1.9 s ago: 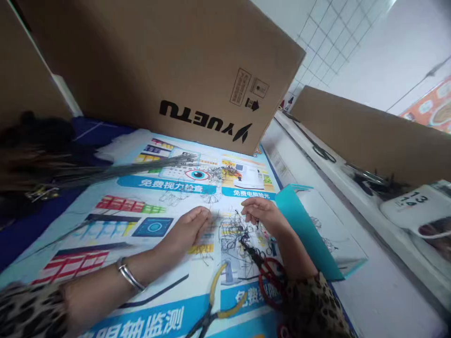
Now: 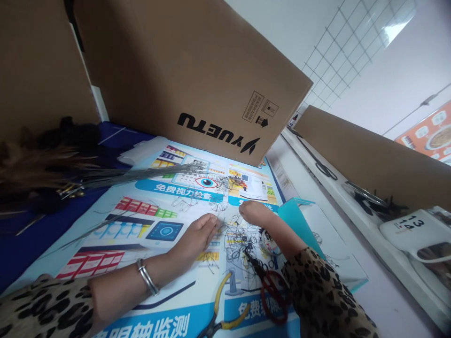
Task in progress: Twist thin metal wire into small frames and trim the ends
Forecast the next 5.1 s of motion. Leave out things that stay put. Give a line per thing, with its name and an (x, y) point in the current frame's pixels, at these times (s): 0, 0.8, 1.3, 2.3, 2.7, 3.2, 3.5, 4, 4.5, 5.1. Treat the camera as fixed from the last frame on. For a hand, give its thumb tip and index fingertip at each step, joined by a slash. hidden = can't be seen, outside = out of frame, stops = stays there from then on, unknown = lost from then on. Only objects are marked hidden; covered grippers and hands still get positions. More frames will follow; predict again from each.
small thin wire frame: (223, 222) (223, 222) (225, 222) (226, 234) (226, 235) (227, 238) (225, 236) (230, 235) (231, 233) (228, 241)
left hand: (218, 217)/(219, 228) (219, 217)/(219, 228) (218, 218)/(219, 229) (219, 221)/(224, 236) (220, 222)/(224, 237) (223, 224)/(224, 238) (221, 220)/(223, 232) (227, 225)/(227, 237) (224, 223)/(225, 234) (228, 232)/(224, 242)
right hand: (244, 213)/(244, 215) (247, 222)/(246, 218) (242, 217)/(242, 219) (235, 236)/(235, 238) (235, 237)/(232, 238) (231, 240)/(230, 235) (231, 235)/(229, 234) (240, 227)/(239, 231) (238, 230)/(237, 230) (231, 234)/(228, 234)

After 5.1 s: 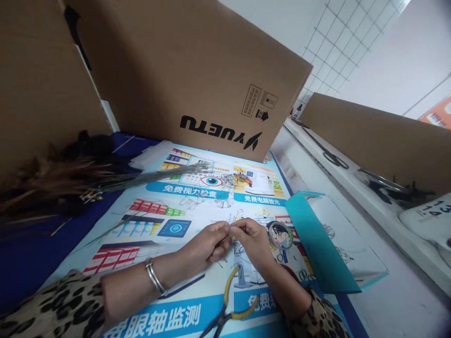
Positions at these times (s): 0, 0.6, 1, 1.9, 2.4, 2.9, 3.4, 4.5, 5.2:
small thin wire frame: (232, 235) (233, 228) (236, 232) (239, 229) (244, 233) (239, 236) (240, 237) (245, 240) (245, 236)
left hand: (231, 226)/(229, 237) (234, 227)/(231, 239) (234, 227)/(232, 240) (238, 238)/(238, 244) (240, 240)/(240, 247) (238, 236)/(238, 246) (239, 236)/(239, 248) (238, 253)/(242, 256) (240, 237)/(245, 246)
right hand: (235, 229)/(232, 229) (236, 228)/(235, 231) (240, 226)/(237, 233) (241, 228)/(241, 232) (250, 220)/(249, 225) (241, 232)/(237, 231) (241, 231)/(240, 233) (248, 228)/(247, 231) (247, 225)/(246, 227)

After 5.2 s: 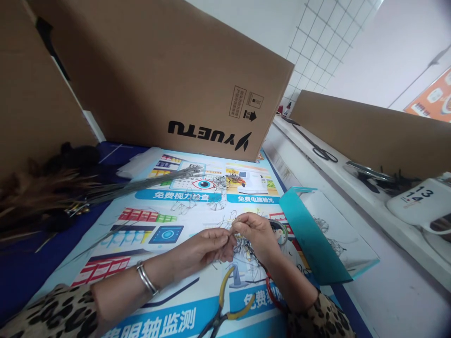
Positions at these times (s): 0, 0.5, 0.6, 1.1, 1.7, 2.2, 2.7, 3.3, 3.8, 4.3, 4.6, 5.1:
small thin wire frame: (235, 236) (231, 237) (231, 236) (230, 232) (230, 232) (233, 240) (237, 239) (231, 239) (222, 221) (219, 218) stops
left hand: (229, 237)/(235, 245) (228, 237)/(229, 248) (228, 236)/(230, 247) (227, 232)/(228, 244) (229, 235)/(230, 247) (227, 249)/(223, 260) (234, 253)/(236, 257) (231, 243)/(233, 250) (212, 214)/(215, 215) (209, 213)/(214, 214) stops
right hand: (236, 225)/(235, 226) (233, 229)/(232, 230) (233, 228)/(232, 228) (233, 226)/(232, 227) (231, 228)/(230, 222) (234, 233)/(234, 233) (237, 227)/(238, 228) (229, 235)/(229, 237) (252, 226)/(251, 225) (246, 214)/(245, 216) (236, 211)/(231, 208) (239, 214)/(233, 210)

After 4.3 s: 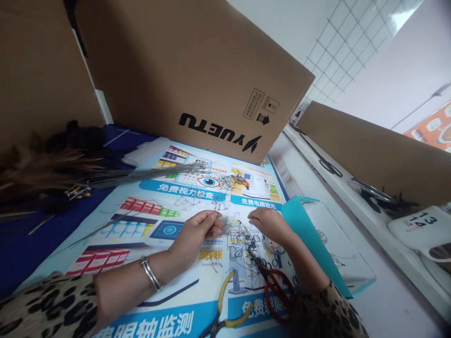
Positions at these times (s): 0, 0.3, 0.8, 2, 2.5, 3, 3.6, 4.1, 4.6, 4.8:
small thin wire frame: (226, 221) (224, 219) (226, 220) (226, 222) (228, 222) (229, 222) (231, 225) (230, 226) (238, 236) (239, 237)
left hand: (218, 215)/(221, 216) (217, 214)/(221, 217) (217, 214)/(221, 218) (218, 215)/(222, 219) (219, 216)/(223, 219) (219, 217)/(223, 220) (224, 221)/(231, 224) (226, 223)/(229, 227) (234, 240)/(236, 249) (235, 241)/(237, 250)
right hand: (252, 220)/(250, 221) (240, 214)/(235, 210) (243, 218)/(237, 213) (247, 221)/(244, 219) (247, 222)/(242, 216) (250, 221)/(245, 218) (242, 227)/(236, 225) (240, 229)/(235, 237) (238, 227)/(241, 229) (241, 225)/(243, 227)

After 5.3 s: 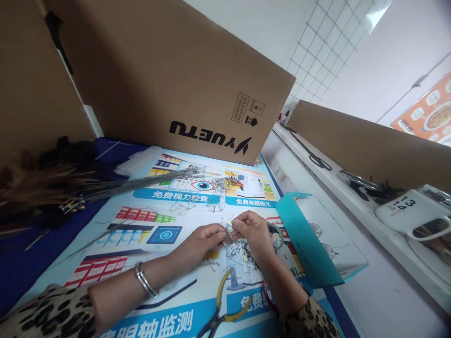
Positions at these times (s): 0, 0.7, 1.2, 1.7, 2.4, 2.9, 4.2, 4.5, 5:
small thin wire frame: (231, 232) (224, 234) (225, 234) (229, 235) (230, 236) (233, 235) (230, 242) (231, 243) (231, 239)
left hand: (227, 233)/(229, 242) (223, 230)/(221, 240) (225, 230)/(223, 246) (228, 242)/(230, 241) (225, 245)/(230, 246) (228, 247)/(229, 245) (229, 247)/(229, 251) (229, 250)/(231, 252) (228, 243)/(230, 246)
right hand: (234, 221)/(237, 223) (223, 230)/(228, 231) (227, 229)/(227, 230) (231, 229)/(229, 229) (233, 226)/(233, 225) (234, 224)/(234, 224) (231, 239)/(230, 234) (230, 238)/(233, 236) (230, 231)/(234, 231)

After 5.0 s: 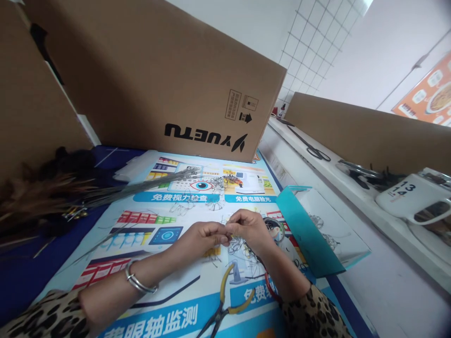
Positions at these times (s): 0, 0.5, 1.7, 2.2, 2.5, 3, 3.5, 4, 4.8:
small thin wire frame: (229, 235) (231, 236) (227, 225) (223, 222) (223, 222) (223, 222) (223, 223) (223, 223) (220, 226)
short dark wire piece: hidden hidden hidden hidden hidden hidden hidden (233, 235) (224, 225)
left hand: (227, 239)/(229, 241) (230, 237)/(230, 240) (218, 225)/(217, 227) (215, 220)/(215, 220) (214, 220)/(214, 220) (215, 219)/(215, 220) (215, 220)/(215, 220) (215, 220)/(215, 220) (219, 226)/(220, 225)
right hand: (227, 226)/(231, 226) (228, 226)/(232, 226) (241, 217)/(239, 214) (241, 232)/(242, 226) (249, 229)/(249, 230) (243, 229)/(236, 225) (243, 228)/(243, 234) (239, 234)/(238, 238) (225, 228)/(226, 229)

